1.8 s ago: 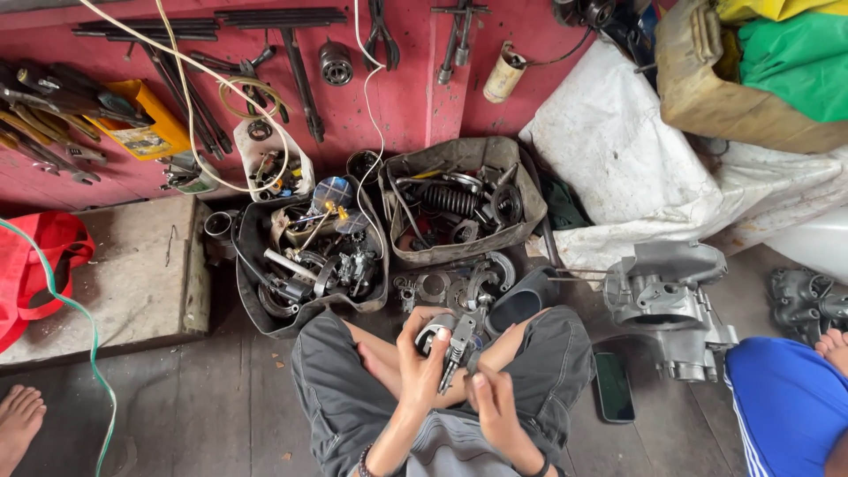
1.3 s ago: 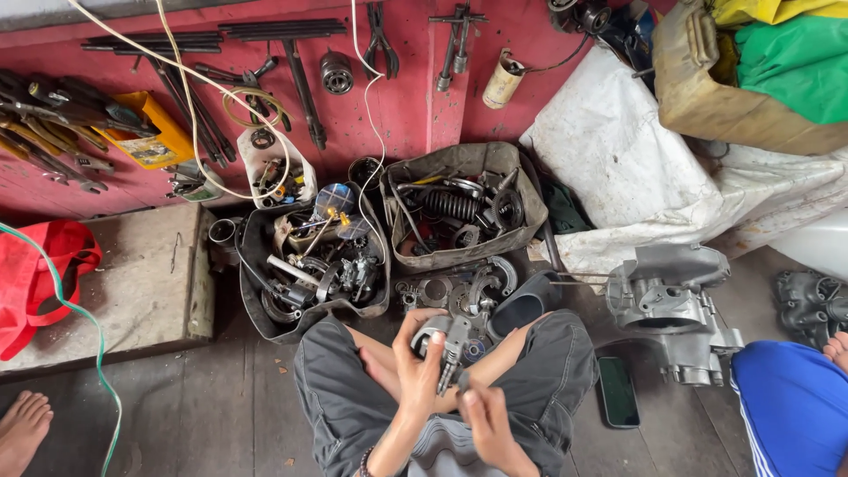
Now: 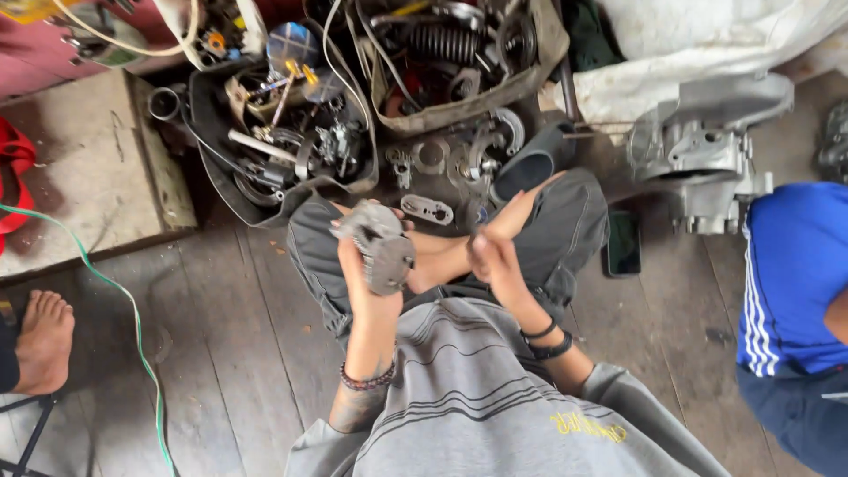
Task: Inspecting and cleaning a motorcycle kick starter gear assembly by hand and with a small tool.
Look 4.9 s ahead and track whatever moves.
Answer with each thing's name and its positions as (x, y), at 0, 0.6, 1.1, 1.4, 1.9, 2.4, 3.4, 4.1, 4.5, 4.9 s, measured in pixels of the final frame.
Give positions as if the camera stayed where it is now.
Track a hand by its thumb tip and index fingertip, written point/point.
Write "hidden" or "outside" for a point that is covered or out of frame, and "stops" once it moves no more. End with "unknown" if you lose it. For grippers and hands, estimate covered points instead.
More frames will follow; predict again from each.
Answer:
round metal housing with spring lever: (380, 249) (361, 263) (359, 261) (361, 266) (366, 283) (387, 262) (434, 144) (449, 140) (440, 144) (429, 148)
small black cleaning brush: (478, 232) (514, 245) (558, 248) (646, 216) (666, 237) (596, 196) (517, 167) (541, 184) (553, 188) (562, 176)
kick starter sector gear with shaft: (469, 166) (469, 166) (469, 166) (469, 166) (469, 166) (469, 166) (469, 166) (535, 148) (533, 157) (520, 154)
left hand: (336, 225)/(375, 208) (330, 248)/(362, 234) (323, 243)/(363, 227) (323, 248)/(363, 233) (334, 261)/(368, 238) (347, 239)/(378, 227) (458, 145)/(422, 144) (477, 175)/(480, 145) (482, 145)/(469, 128) (445, 164)/(523, 113)
right hand: (477, 236)/(472, 256) (524, 232)/(513, 235) (585, 224)/(566, 228) (665, 212)/(635, 211) (694, 231)/(662, 232) (610, 172)/(592, 182) (533, 157)/(516, 142) (540, 170)/(534, 173) (546, 188)/(539, 185) (537, 213)/(518, 182)

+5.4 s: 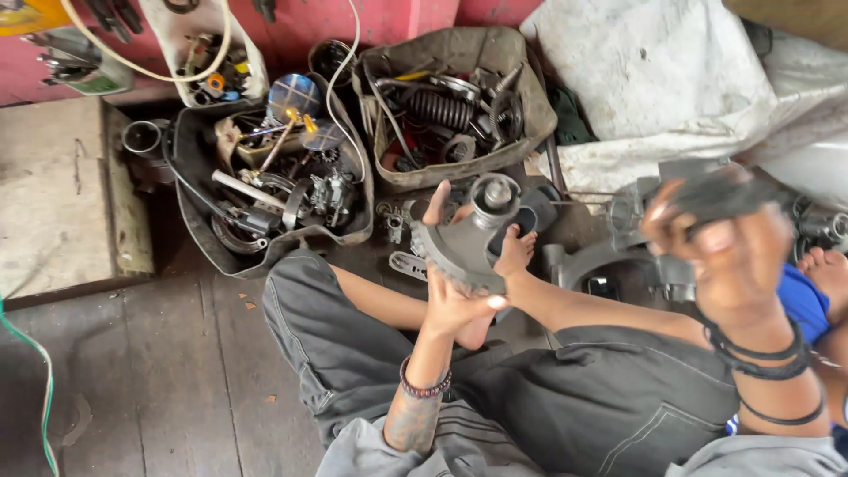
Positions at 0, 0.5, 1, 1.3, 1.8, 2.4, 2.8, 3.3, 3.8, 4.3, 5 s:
small black cleaning brush: (709, 196) (523, 307) (517, 284) (510, 282) (520, 255) (543, 210) (579, 204) (588, 246) (611, 222) (581, 239) (565, 250)
kick starter sector gear with shaft: (474, 238) (486, 283) (468, 279) (473, 276) (454, 282) (443, 300) (455, 306) (478, 312) (466, 310) (451, 311) (449, 304)
left hand: (505, 298)/(450, 191) (528, 308)/(436, 257) (524, 295)/(446, 240) (529, 307)/(416, 243) (374, 260)/(405, 278) (503, 364)/(412, 230) (494, 357)/(393, 227) (522, 368)/(450, 239) (511, 374)/(442, 226) (495, 323)/(436, 221) (471, 324)/(442, 213)
right hand: (697, 226)/(655, 216) (538, 316)/(536, 305) (537, 290)/(516, 273) (531, 291)/(520, 274) (537, 255)/(528, 250) (542, 233)/(549, 222) (571, 224)/(586, 224) (546, 270)/(589, 256) (551, 252)/(600, 241) (532, 277)/(575, 248) (517, 293)/(554, 255)

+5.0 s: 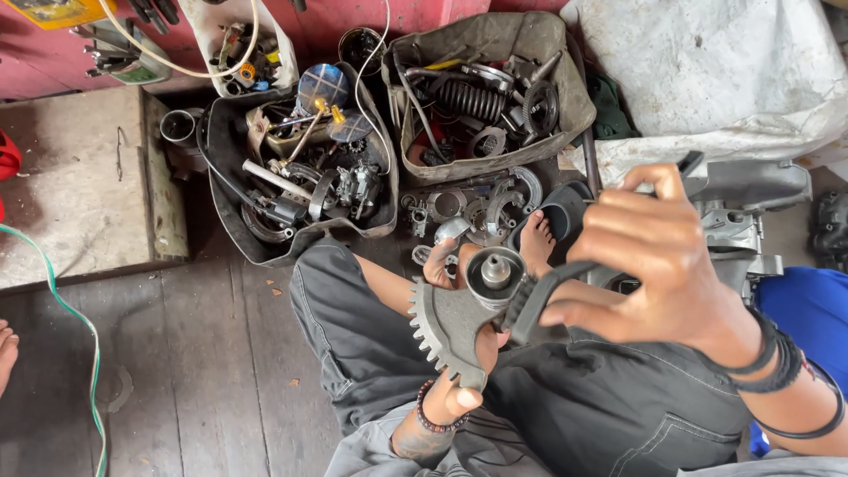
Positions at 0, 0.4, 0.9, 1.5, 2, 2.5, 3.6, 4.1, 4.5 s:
small black cleaning brush: (583, 269) (564, 294) (566, 295) (535, 327) (527, 296) (545, 317) (535, 309) (536, 307) (533, 298)
kick starter sector gear with shaft: (464, 311) (466, 317) (462, 338) (476, 302) (496, 300) (481, 293) (502, 304) (487, 298) (489, 298)
left hand: (485, 337)/(458, 223) (466, 409)/(453, 251) (471, 425)/(451, 256) (540, 330)/(442, 257) (550, 316)/(472, 252) (545, 321)/(452, 245) (559, 326)/(484, 259) (547, 317)/(461, 255) (549, 320)/(465, 258)
right hand: (532, 312)/(572, 273) (521, 330)/(570, 290) (516, 341)/(577, 305) (538, 331)/(547, 316) (526, 314)/(534, 294) (544, 329)/(581, 326) (536, 326)/(547, 295) (534, 321)/(538, 291) (531, 314)/(544, 278)

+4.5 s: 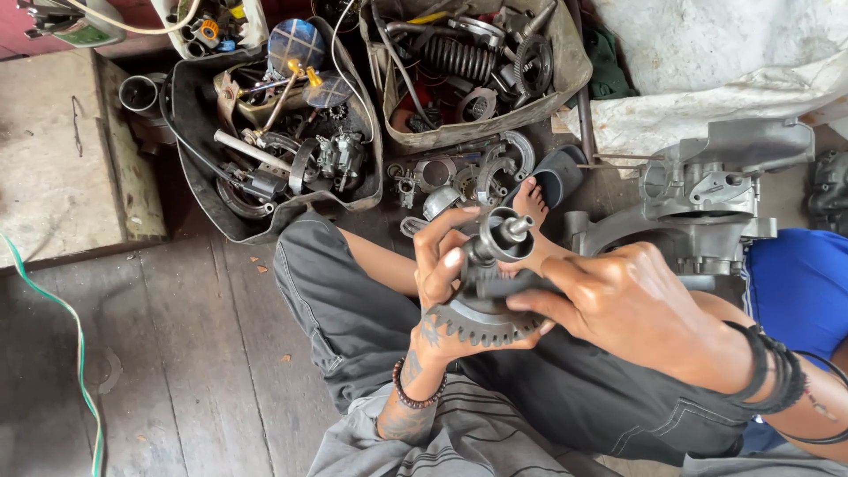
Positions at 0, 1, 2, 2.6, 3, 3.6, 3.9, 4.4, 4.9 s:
small black cleaning brush: (530, 281) (523, 285) (531, 286) (695, 205) (599, 201) (603, 217) (552, 278) (568, 263) (572, 240)
kick starter sector gear with shaft: (484, 285) (482, 282) (468, 275) (557, 251) (526, 285) (501, 278) (499, 272) (505, 283) (505, 288)
left hand: (547, 304)/(458, 246) (542, 303)/(456, 254) (539, 306)/(422, 226) (472, 284)/(494, 182) (511, 325)/(516, 301) (485, 329)/(481, 275) (505, 320)/(487, 285) (507, 336)/(497, 277) (515, 340)/(495, 285)
right hand: (528, 297)/(542, 259) (520, 299)/(538, 281) (531, 310)/(562, 298) (591, 239)/(607, 243) (550, 246)/(552, 251) (580, 223)/(590, 214) (557, 283)/(560, 258) (567, 283)/(577, 267) (568, 269)/(569, 240)

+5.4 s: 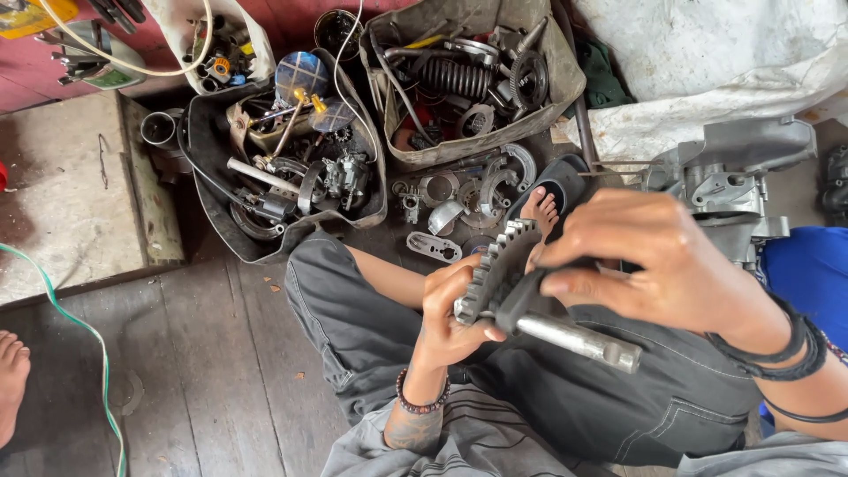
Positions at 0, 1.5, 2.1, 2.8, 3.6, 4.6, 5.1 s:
small black cleaning brush: (546, 274) (554, 250) (561, 253) (540, 298) (517, 317) (548, 251) (543, 285)
kick starter sector gear with shaft: (501, 289) (494, 297) (496, 300) (487, 295) (492, 295) (475, 292) (490, 308)
left hand: (507, 338)/(476, 290) (493, 350)/(476, 287) (497, 357)/(470, 316) (486, 348)/(455, 280) (501, 335)/(465, 315) (465, 341)/(445, 290) (487, 356)/(478, 310)
right hand: (549, 299)/(547, 268) (552, 274)/(554, 251) (561, 278)/(561, 255) (544, 311)/(544, 289) (535, 321)/(543, 295) (550, 268)/(560, 262) (544, 303)/(549, 278)

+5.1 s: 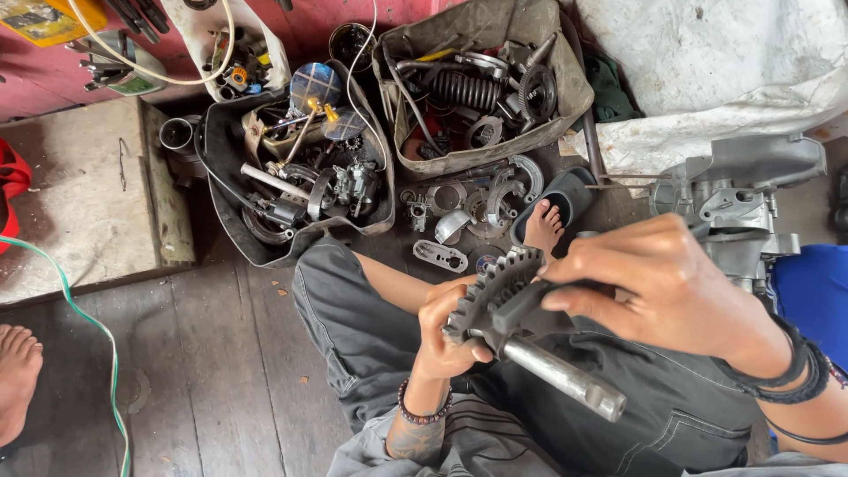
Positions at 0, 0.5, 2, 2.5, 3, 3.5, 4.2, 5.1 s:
small black cleaning brush: (550, 289) (538, 306) (490, 285) (489, 293) (525, 274) (572, 274) (560, 204) (557, 201)
kick starter sector gear with shaft: (497, 311) (483, 305) (461, 256) (454, 255) (496, 251) (514, 269) (495, 228) (546, 232)
left hand: (492, 358)/(485, 313) (483, 344)/(463, 324) (444, 297)/(424, 280) (442, 275)/(435, 291) (479, 270)/(460, 279) (489, 273)/(478, 291) (472, 252)/(498, 235) (470, 250)/(498, 237)
right hand: (550, 307)/(555, 282) (551, 318)/(555, 284) (514, 291)/(570, 264) (512, 290)/(524, 259) (541, 282)/(581, 266) (577, 283)/(628, 277) (576, 233)/(575, 198) (557, 248)/(576, 247)

